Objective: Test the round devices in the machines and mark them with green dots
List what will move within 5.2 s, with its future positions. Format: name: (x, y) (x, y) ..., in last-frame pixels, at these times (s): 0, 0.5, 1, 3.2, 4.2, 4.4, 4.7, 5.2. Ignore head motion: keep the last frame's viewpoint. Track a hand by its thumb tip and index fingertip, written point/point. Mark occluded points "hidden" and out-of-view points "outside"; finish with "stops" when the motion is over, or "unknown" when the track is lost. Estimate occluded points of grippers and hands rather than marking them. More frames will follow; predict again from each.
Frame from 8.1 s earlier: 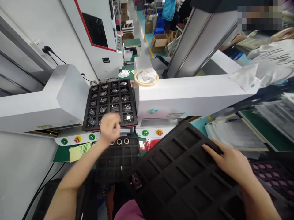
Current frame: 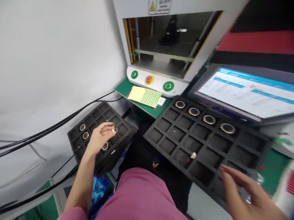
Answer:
round black smartwatch body: (113, 130) (212, 183) (199, 157) (192, 125) stops
round black smartwatch body: (105, 145) (105, 145) (105, 145) (123, 142) (200, 160) (188, 154) (176, 149) (188, 149)
clear protective film: hidden (213, 182) outside hidden hidden hidden hidden hidden
clear protective film: hidden hidden hidden hidden outside (281, 142) (276, 138) hidden
left hand: (117, 132)/(114, 127) (215, 182)/(197, 165) (206, 159)/(190, 150) (124, 144)/(122, 139) (194, 158)/(201, 155) (183, 151)/(189, 149) (171, 145)/(177, 143) (184, 146)/(188, 145)
right hand: (219, 171)/(216, 166) (212, 179)/(213, 173) outside unknown

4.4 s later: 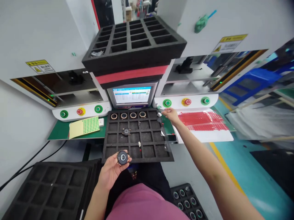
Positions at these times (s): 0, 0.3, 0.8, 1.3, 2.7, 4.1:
round black smartwatch body: (122, 158) (118, 160) (124, 153) (118, 154) (125, 144) (128, 138)
left hand: (119, 158)/(125, 152) (114, 159)/(120, 154) (121, 153)/(125, 149) (120, 154)/(122, 152) (128, 143)/(127, 143) (143, 147)/(145, 144)
right hand: (162, 107)/(163, 110) (162, 109)/(164, 111) (185, 127)/(186, 130) (194, 127)/(193, 129) (178, 121)/(188, 119) unknown

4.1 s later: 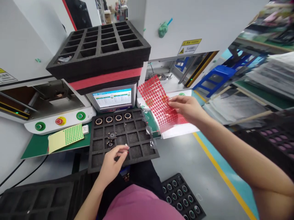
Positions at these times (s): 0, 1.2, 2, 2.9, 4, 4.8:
sheet of red stickers: hidden (114, 150) (119, 152) (121, 153) (120, 152) (181, 116)
left hand: (125, 152)/(128, 148) (115, 147)/(120, 151) (121, 154)/(124, 149) (121, 155)/(126, 152) (117, 153)/(125, 154) (147, 144)/(152, 143)

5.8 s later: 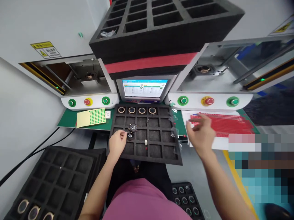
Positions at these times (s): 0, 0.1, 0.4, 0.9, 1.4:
round black smartwatch body: (133, 128) (133, 128) (134, 127) (150, 145) (155, 151)
left hand: (126, 133)/(127, 134) (130, 130)/(130, 130) (137, 128)/(134, 128) (156, 145)/(154, 142) (153, 145)/(159, 144)
right hand: (187, 121)/(197, 115) (172, 125)/(178, 118) (160, 134)/(162, 128) (159, 156)/(161, 159) (157, 156)/(161, 159)

